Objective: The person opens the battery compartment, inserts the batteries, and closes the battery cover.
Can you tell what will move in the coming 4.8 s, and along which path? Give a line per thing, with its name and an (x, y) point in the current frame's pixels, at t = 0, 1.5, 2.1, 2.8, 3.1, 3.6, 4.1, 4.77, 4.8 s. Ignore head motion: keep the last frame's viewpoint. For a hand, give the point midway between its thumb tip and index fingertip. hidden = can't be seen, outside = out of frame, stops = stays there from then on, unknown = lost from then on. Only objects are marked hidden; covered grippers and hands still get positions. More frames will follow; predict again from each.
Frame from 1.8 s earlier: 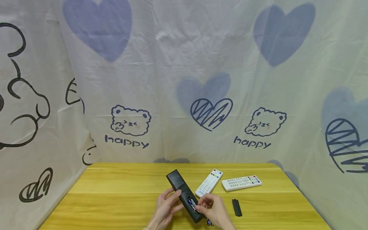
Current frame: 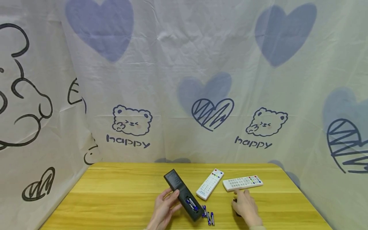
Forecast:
black battery cover: (236, 206) (231, 200) (217, 201) (206, 200) (203, 200) (200, 201) (196, 203) stops
right hand: (229, 194) (224, 193) (211, 192) (201, 192) (197, 192) (194, 193) (191, 195) (190, 198) (190, 198)

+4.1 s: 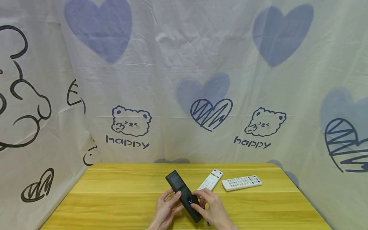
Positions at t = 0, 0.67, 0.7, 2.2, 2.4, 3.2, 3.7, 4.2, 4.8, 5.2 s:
black remote control: (184, 196) (186, 197) (186, 197) (188, 199) (187, 199) (188, 198) (187, 197) (182, 195) (171, 189) (160, 187)
left hand: (179, 185) (181, 186) (181, 186) (181, 187) (180, 186) (180, 186) (179, 186) (175, 183) (171, 177) (164, 174)
right hand: (190, 195) (189, 198) (190, 198) (190, 201) (189, 199) (191, 197) (197, 193) stops

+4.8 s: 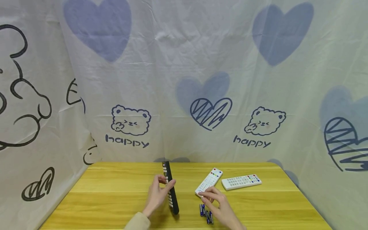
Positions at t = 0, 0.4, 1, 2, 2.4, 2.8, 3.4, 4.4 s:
black remote control: (171, 188) (160, 186) (148, 184) (146, 186) stops
white remote control: (209, 183) (209, 183) (209, 183) (209, 183) (209, 183) (209, 183) (209, 183) (195, 189)
left hand: (170, 176) (164, 173) (152, 177) (151, 183) (148, 181) (154, 181) (198, 185) (189, 190)

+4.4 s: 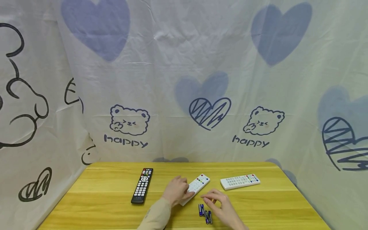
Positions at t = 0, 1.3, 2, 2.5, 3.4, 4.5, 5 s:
white remote control: (194, 189) (183, 194) (180, 193) (179, 194) (181, 201) stops
white battery cover: hidden hidden hidden (179, 207) (184, 213) (186, 210) (187, 211)
left hand: (188, 190) (183, 189) (181, 184) (179, 183) (177, 189) stops
right hand: (200, 193) (201, 193) (200, 193) (200, 194) (194, 199) (188, 201) (183, 202)

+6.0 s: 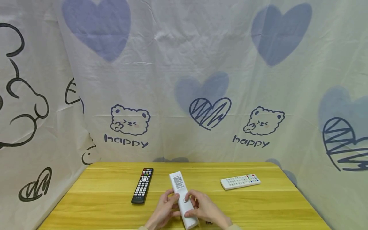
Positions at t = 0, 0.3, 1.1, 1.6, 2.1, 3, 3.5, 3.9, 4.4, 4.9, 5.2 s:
white battery cover: (189, 211) (189, 211) (190, 209) (191, 206) (199, 203) (223, 202) (226, 203) stops
right hand: (184, 203) (184, 204) (185, 203) (187, 200) (194, 197) (219, 196) (221, 198) (222, 198) (221, 197) (210, 201) (206, 206)

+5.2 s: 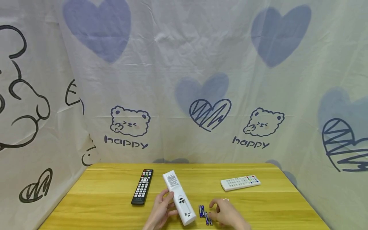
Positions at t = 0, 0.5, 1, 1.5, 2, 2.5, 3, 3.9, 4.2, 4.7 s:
blue and silver battery: (210, 219) (210, 219) (209, 219) (210, 218) (210, 219) (210, 218) (212, 217) (204, 201) (198, 201) (189, 205)
right hand: (206, 207) (205, 210) (203, 210) (204, 210) (205, 210) (206, 212) (207, 213) (201, 194) (195, 194) (188, 198)

